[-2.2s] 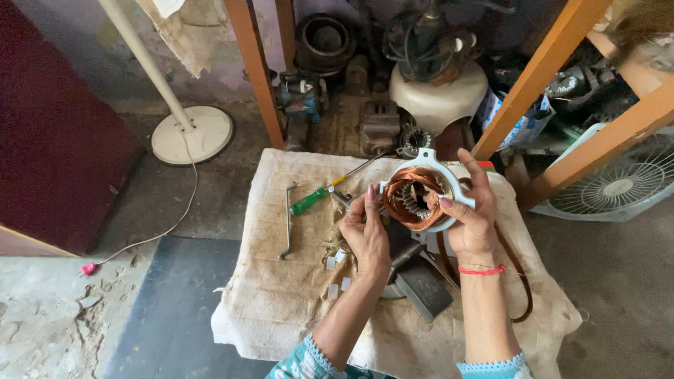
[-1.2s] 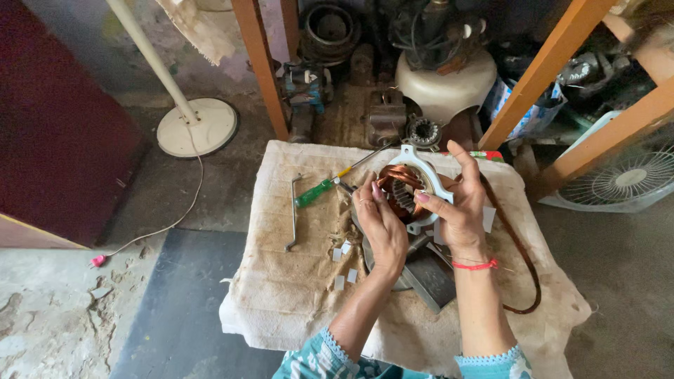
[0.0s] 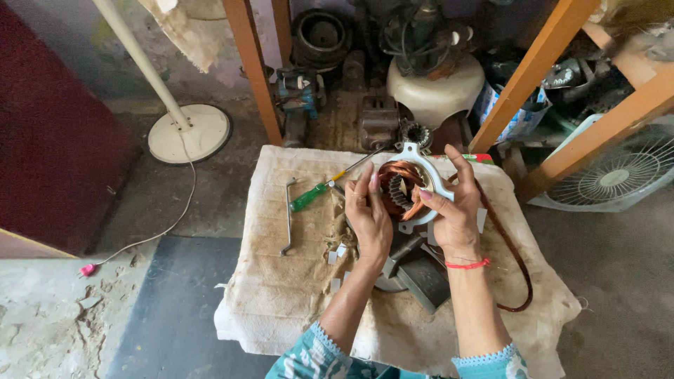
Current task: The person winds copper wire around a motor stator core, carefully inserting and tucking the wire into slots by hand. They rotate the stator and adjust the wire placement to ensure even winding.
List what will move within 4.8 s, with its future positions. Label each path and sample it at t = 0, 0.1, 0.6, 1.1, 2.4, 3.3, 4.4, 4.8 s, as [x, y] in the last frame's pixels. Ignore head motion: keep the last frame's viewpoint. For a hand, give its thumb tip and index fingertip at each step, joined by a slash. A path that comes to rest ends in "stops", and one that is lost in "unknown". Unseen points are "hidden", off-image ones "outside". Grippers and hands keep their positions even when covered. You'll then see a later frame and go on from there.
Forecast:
motor stator with copper windings: [409, 189] [407, 190] [401, 191] [407, 194] [427, 189] [422, 192] [402, 190] [397, 189]
left hand: [374, 182]/[368, 163] [355, 187]/[345, 168] [359, 192]/[353, 167] [394, 212]/[394, 200] [408, 197]/[415, 201] [402, 201]/[408, 207] [384, 195]/[387, 196] [383, 197]/[387, 195]
right hand: [424, 194]/[445, 148] [427, 195]/[446, 146] [419, 201]/[438, 147] [428, 204]/[453, 141] [467, 180]/[449, 171] [444, 165]/[426, 160] [431, 175]/[416, 170] [397, 175]/[387, 169]

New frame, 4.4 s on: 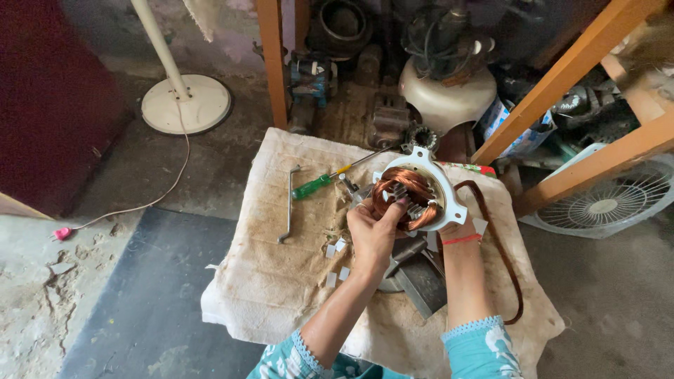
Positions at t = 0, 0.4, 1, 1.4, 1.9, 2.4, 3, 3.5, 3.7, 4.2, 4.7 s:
motor stator with copper windings: [414, 196] [411, 194] [408, 192] [407, 192] [400, 192] [398, 192] [406, 196] [409, 200] [409, 203] [408, 208] [391, 213]
left hand: [401, 199]/[403, 200] [398, 200]/[402, 199] [396, 200]/[400, 200] [397, 199]/[400, 199] [389, 197]/[393, 197] [389, 199]/[392, 199] [393, 201]/[394, 203] [396, 204]/[399, 202] [397, 205]/[400, 202] [396, 210]/[399, 204] [392, 220]/[401, 204]
right hand: [442, 185]/[428, 177] [411, 180]/[401, 172] [406, 176]/[398, 168] [404, 178]/[397, 168] [416, 172]/[405, 161] [421, 192]/[415, 168] [414, 214]/[420, 172] [413, 216]/[419, 170] [412, 218]/[423, 169] [416, 226]/[420, 177] [495, 180]/[481, 169]

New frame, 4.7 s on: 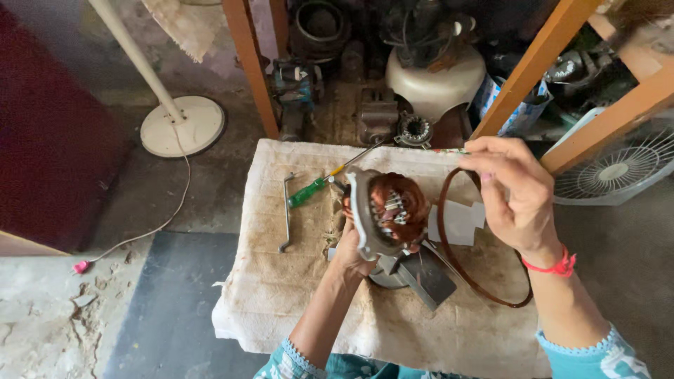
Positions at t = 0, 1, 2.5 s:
motor stator with copper windings: [385, 212] [368, 216] [374, 219]
left hand: [386, 218]/[395, 201] [369, 209]/[400, 210] [384, 221]/[408, 217]
right hand: [479, 170]/[462, 161] [414, 218]/[406, 198] [424, 213]/[421, 216]

